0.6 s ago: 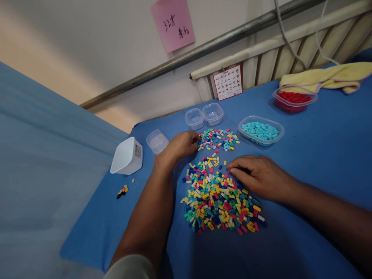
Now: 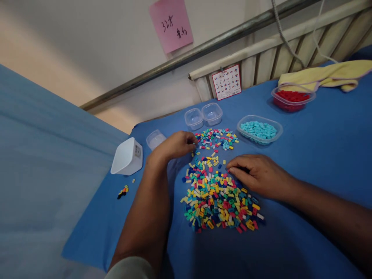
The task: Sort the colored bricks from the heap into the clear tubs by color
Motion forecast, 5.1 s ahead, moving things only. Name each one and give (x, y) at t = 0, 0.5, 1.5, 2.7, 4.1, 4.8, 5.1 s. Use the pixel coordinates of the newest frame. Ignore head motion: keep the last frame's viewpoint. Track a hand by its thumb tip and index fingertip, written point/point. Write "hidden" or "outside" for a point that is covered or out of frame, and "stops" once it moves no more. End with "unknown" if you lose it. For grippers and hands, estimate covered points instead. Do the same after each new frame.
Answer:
small batch of mixed-color bricks: (217, 139) (217, 139) (217, 139) (217, 139) (220, 139) (213, 137) (208, 136)
left hand: (195, 148)/(198, 147) (200, 144)/(202, 143) (202, 149)/(208, 148) (196, 149)/(201, 149) (217, 143)/(215, 132) (231, 146)/(228, 131) (237, 152)/(238, 137)

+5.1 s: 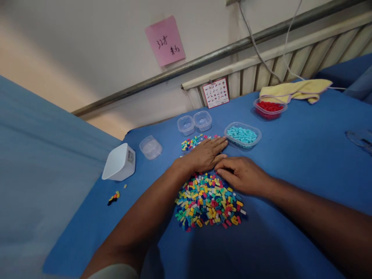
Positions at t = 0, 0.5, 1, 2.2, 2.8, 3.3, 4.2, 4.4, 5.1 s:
left hand: (225, 157)/(226, 143) (211, 178)/(214, 162) (192, 161)/(197, 150) (185, 158)/(195, 149) (176, 155)/(193, 157) (178, 158)/(195, 162) (209, 161)/(206, 151) (203, 158)/(203, 152) (209, 158)/(209, 153)
right hand: (219, 172)/(216, 175) (219, 172)/(215, 175) (226, 165)/(215, 152) (226, 164)/(214, 156) (224, 174)/(210, 172) (225, 167)/(218, 163) (221, 164)/(214, 160) stops

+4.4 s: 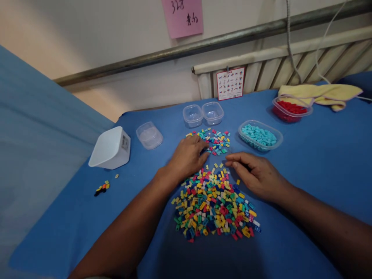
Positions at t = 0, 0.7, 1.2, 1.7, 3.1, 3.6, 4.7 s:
left hand: (209, 154)/(210, 147) (217, 155)/(216, 150) (210, 156)/(213, 151) (201, 154)/(207, 146) (218, 149)/(224, 150) (217, 153)/(218, 154) (220, 139)/(225, 138)
right hand: (234, 165)/(225, 159) (233, 166)/(224, 161) (233, 167)/(224, 162) (233, 167)/(224, 163) (236, 158)/(228, 156) (236, 158)/(228, 156) (239, 153)/(230, 147)

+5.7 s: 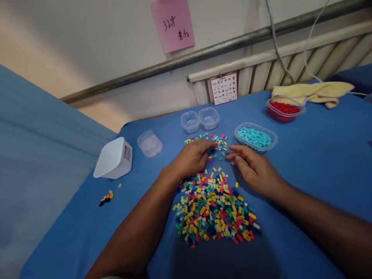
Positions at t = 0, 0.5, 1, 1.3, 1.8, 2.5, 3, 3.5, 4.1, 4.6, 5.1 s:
left hand: (205, 153)/(218, 146) (199, 159)/(214, 158) (198, 157)/(209, 158) (210, 153)/(223, 146) (201, 147)/(212, 142) (193, 151)/(203, 150) (190, 157)/(201, 157) (190, 162)/(199, 165) (194, 149)/(200, 149) (208, 153)/(212, 151) (218, 159)/(225, 162)
right hand: (235, 158)/(228, 149) (231, 167)/(218, 154) (233, 163)/(221, 158) (236, 157)/(228, 148) (234, 163)/(223, 146) (234, 164)/(224, 147) (235, 163)/(223, 150) (237, 164)/(223, 147) (240, 167)/(231, 158) (256, 167)/(248, 164) (256, 167)/(247, 165)

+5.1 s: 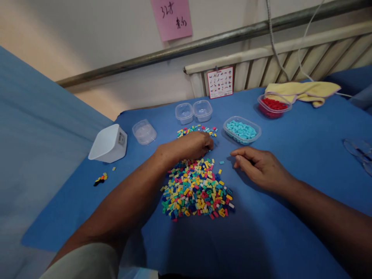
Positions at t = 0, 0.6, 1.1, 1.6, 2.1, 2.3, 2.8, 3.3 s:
small batch of mixed-color bricks: (198, 131) (198, 131) (198, 131) (198, 131) (190, 133) (189, 134) (199, 141) (196, 144)
light blue brick: (221, 162) (228, 160) (239, 118) hidden hidden hidden hidden hidden
left hand: (206, 150)/(212, 153) (219, 162)/(222, 167) (241, 121)/(248, 117) (191, 126)/(197, 123) (220, 143)/(221, 130) (218, 154)/(216, 137) (204, 134)/(206, 127) (191, 144)/(193, 132)

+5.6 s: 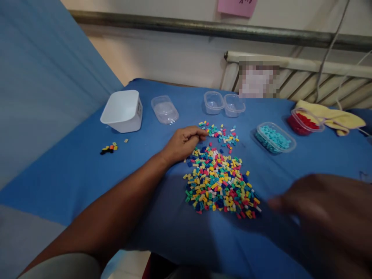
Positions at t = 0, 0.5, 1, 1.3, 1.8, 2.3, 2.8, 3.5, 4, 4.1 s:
left hand: (197, 137)/(208, 136) (208, 136)/(210, 136) (200, 134)/(203, 135) (241, 127)/(246, 127) (245, 113)/(248, 113) (198, 121)/(203, 121) (196, 131)/(203, 130) (198, 131)/(204, 131) stops
right hand: (280, 220)/(267, 212) (260, 155)/(254, 150) (255, 156)/(247, 153) (254, 153)/(246, 151) (254, 153)/(244, 151) (253, 157)/(244, 155) stops

